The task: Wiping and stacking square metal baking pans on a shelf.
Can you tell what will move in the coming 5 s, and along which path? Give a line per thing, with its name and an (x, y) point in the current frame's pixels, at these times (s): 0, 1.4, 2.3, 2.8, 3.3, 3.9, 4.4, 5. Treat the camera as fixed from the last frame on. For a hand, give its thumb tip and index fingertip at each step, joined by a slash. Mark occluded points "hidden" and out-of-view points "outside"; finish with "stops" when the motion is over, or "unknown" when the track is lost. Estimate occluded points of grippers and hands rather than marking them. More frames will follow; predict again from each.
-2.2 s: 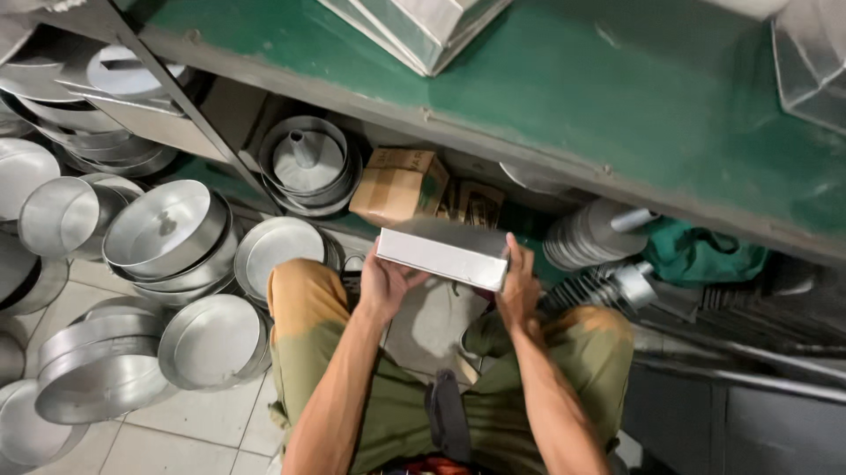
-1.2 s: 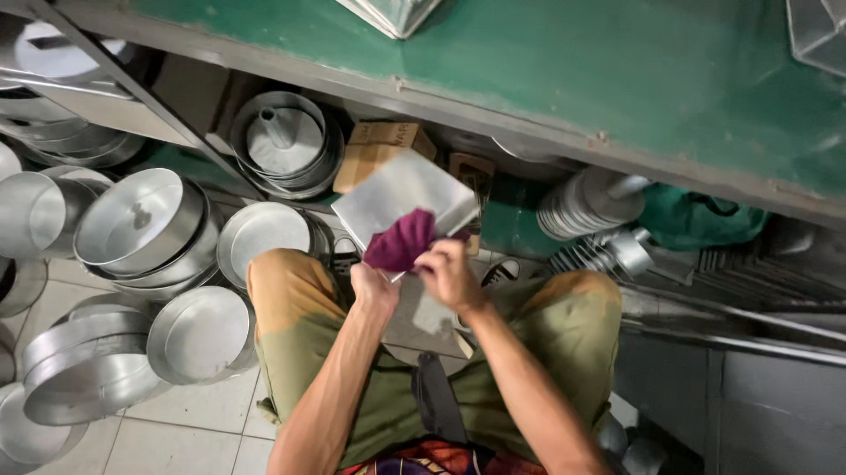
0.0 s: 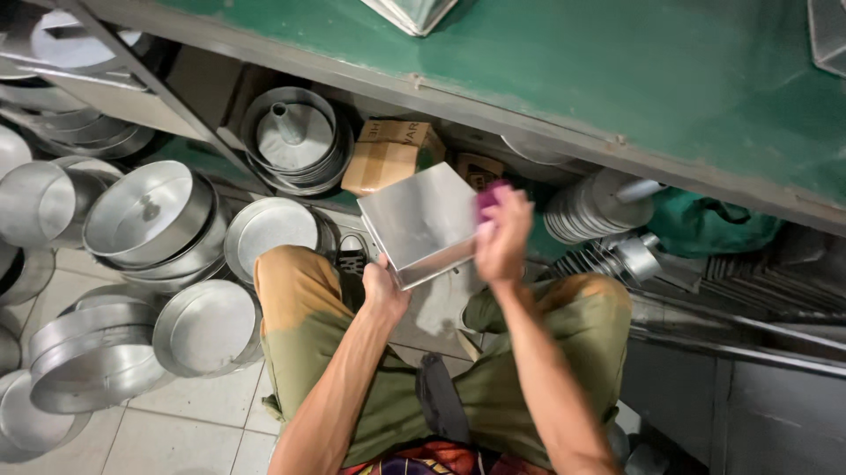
square metal baking pan with blue inner base: (420, 223) (418, 217) (447, 214) (458, 218) (405, 215) (435, 256) (448, 245) (450, 254)
maroon cloth: (492, 201) (471, 203) (440, 250) (445, 260) (495, 242) (434, 198) (459, 189) (486, 199)
left hand: (380, 263)/(401, 254) (381, 259)/(398, 245) (398, 259)/(413, 252) (406, 248)/(427, 245) (356, 208)/(398, 213) (419, 245)/(434, 268) (447, 259)/(439, 273) (449, 272)/(435, 280)
right hand: (493, 230)/(491, 207) (469, 233)/(462, 207) (419, 274)/(409, 251) (416, 289)/(403, 266) (522, 237)/(512, 220) (438, 211)/(434, 185) (462, 200)/(462, 172) (469, 226)/(467, 205)

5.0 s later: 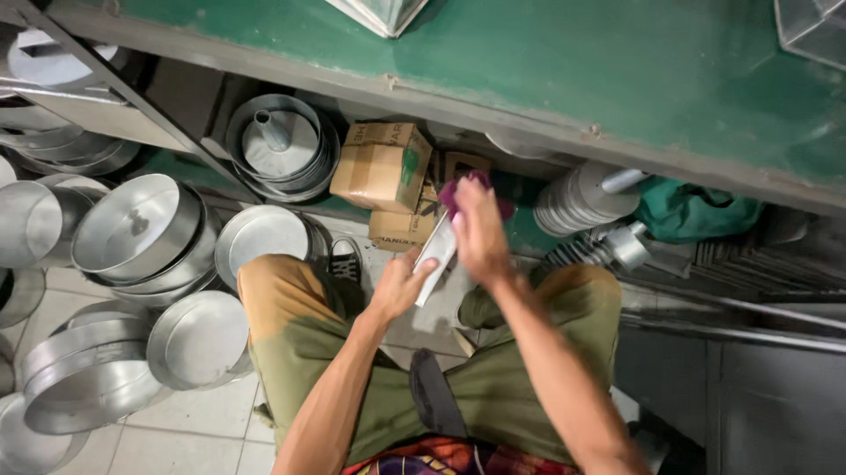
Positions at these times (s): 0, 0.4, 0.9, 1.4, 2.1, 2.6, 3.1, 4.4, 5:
square metal baking pan with blue inner base: (439, 251) (438, 251) (439, 254) (425, 267) (445, 258) (416, 257) (468, 252) (440, 240) (439, 251)
maroon cloth: (471, 194) (464, 191) (477, 202) (477, 226) (494, 246) (461, 229) (453, 258) (462, 240) (469, 248)
left hand: (439, 268)/(426, 278) (433, 274)/(422, 286) (446, 305)/(414, 292) (444, 313)/(414, 288) (433, 266)/(433, 275) (375, 241)/(381, 272) (390, 242)/(396, 275) (375, 241)/(383, 266) (392, 244)/(393, 275)
right hand: (455, 221)/(452, 201) (457, 216)/(453, 197) (463, 227)/(462, 204) (440, 256)/(428, 236) (469, 246)/(468, 243) (429, 243)/(421, 223) (397, 286)/(388, 257) (401, 276)/(396, 242) (410, 273)/(403, 253)

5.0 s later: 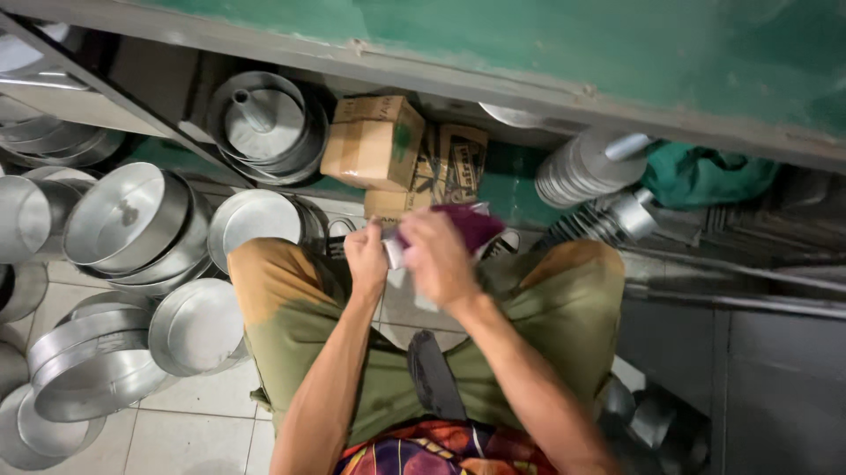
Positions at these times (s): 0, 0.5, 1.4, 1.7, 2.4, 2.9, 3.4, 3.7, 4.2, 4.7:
square metal baking pan with blue inner base: (430, 231) (400, 234) (420, 235) (416, 230) (417, 241) (459, 225) (423, 229) (424, 227) (413, 248) (436, 237)
maroon cloth: (459, 227) (470, 242) (464, 217) (480, 192) (462, 226) (439, 231) (488, 206) (498, 210) (465, 222) (452, 226)
left hand: (380, 226)/(383, 258) (320, 218)/(325, 253) (377, 217)/(384, 256) (350, 215)/(358, 255) (378, 219)/(380, 257) (381, 220)/(383, 258) (354, 218)/(350, 251) (358, 213)/(360, 223) (380, 222)/(389, 257) (385, 223)/(394, 251)
right hand: (398, 256)/(390, 235) (484, 210)/(470, 202) (409, 257)/(394, 235) (443, 219)/(436, 194) (416, 253)/(416, 250) (386, 274)/(385, 255) (501, 196)/(488, 186) (507, 201)/(490, 212) (410, 254)/(406, 225) (388, 256)/(382, 237)

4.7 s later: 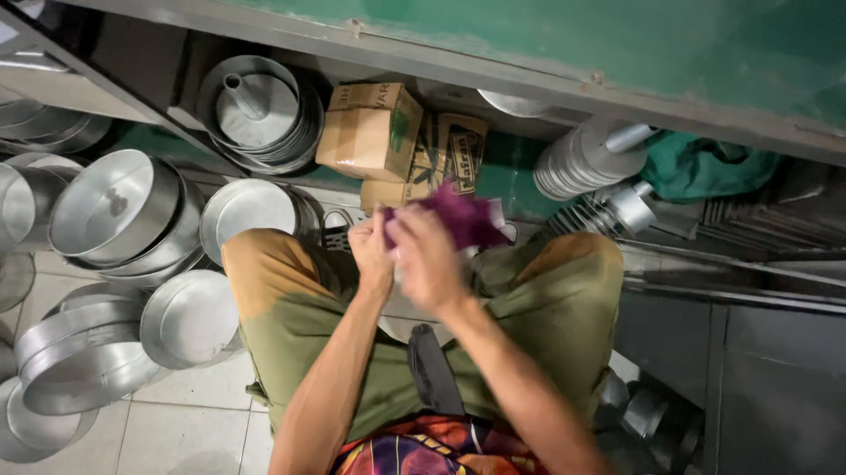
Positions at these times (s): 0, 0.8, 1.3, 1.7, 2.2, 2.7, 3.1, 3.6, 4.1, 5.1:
square metal baking pan with blue inner base: (436, 230) (419, 208) (420, 197) (429, 230) (450, 223) (411, 181) (413, 209) (425, 229) (384, 168) (414, 210)
maroon cloth: (453, 219) (494, 239) (466, 191) (461, 182) (415, 181) (411, 225) (442, 169) (416, 186) (425, 206) (442, 158)
left hand: (385, 214)/(394, 244) (344, 193)/(353, 187) (355, 200)/(384, 217) (365, 206)/(390, 227) (369, 217)/(379, 219) (342, 190)/(370, 202) (355, 210)/(384, 215) (335, 195)/(388, 177) (318, 198)/(349, 180) (345, 204)/(369, 199)
right hand: (388, 249)/(382, 230) (501, 196)/(490, 194) (475, 221)/(453, 184) (396, 204)/(388, 174) (360, 219)/(354, 184) (374, 278)/(363, 241) (415, 204)/(408, 169) (383, 223)/(378, 207) (425, 264)/(412, 252) (446, 162)/(433, 142)

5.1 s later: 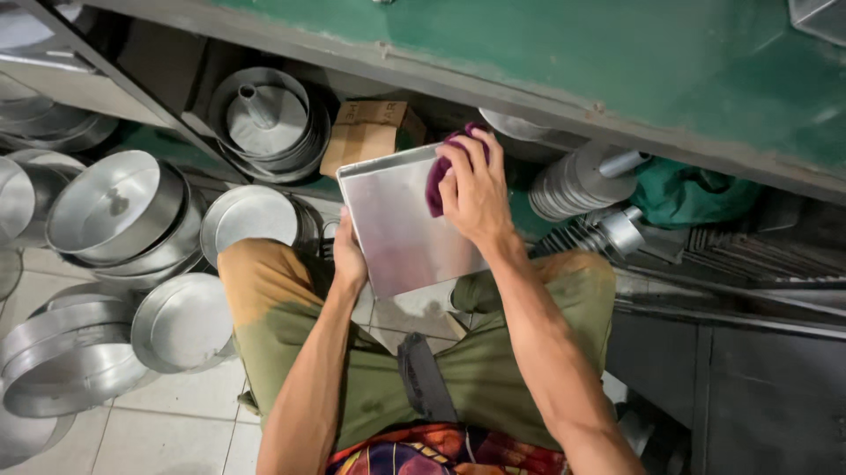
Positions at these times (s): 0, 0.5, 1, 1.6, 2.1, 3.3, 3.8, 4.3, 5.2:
square metal baking pan with blue inner base: (416, 222) (410, 229) (404, 191) (426, 206) (441, 222) (434, 226) (447, 236) (431, 213) (449, 228)
maroon cloth: (449, 172) (483, 165) (470, 262) (453, 258) (429, 174) (382, 211) (397, 198) (388, 250) (451, 194)
left hand: (350, 213)/(373, 209) (350, 216)/(374, 228) (324, 201)/(363, 191) (395, 221)/(379, 205) (403, 243)/(374, 173) (367, 204)/(371, 176) (386, 215)/(385, 183) (365, 203)/(358, 173) (402, 248)/(372, 185)
right hand: (452, 176)/(441, 157) (433, 177)/(425, 157) (485, 215)/(466, 212) (402, 295)/(408, 272) (418, 223)/(416, 184) (386, 226)/(376, 196) (401, 216)/(393, 189) (394, 273)/(368, 241) (471, 176)/(484, 164)

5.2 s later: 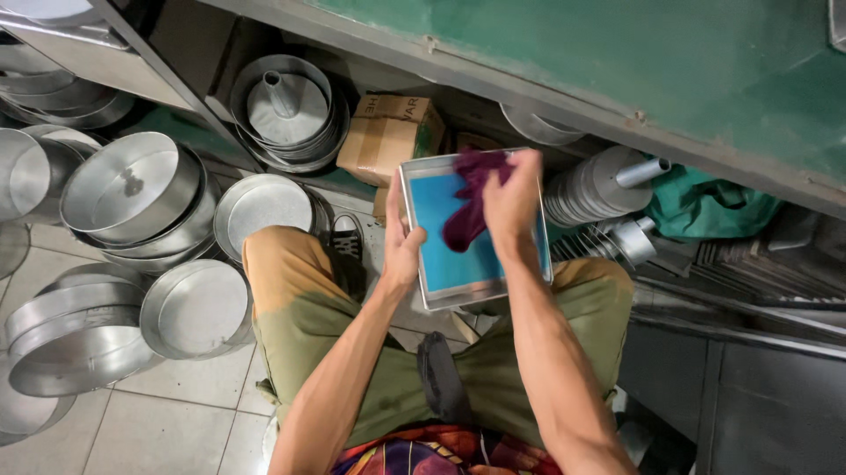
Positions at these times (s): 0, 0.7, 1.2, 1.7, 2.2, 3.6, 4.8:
square metal baking pan with blue inner base: (473, 230) (483, 226) (466, 225) (465, 232) (455, 230) stops
maroon cloth: (476, 195) (428, 181) (471, 172) (453, 175) (479, 204) (469, 204) (500, 211)
left hand: (424, 247)/(398, 182) (428, 250)/(401, 180) (426, 249)/(390, 182) (425, 243)/(405, 172) (419, 245)/(411, 172) (416, 242)/(399, 175) (412, 239)/(409, 166)
right hand: (497, 179)/(513, 167) (438, 200)/(441, 177) (466, 189)/(479, 167) (469, 197)/(462, 182) (494, 213)/(495, 188) (474, 235)/(467, 200) (523, 202)/(504, 195)

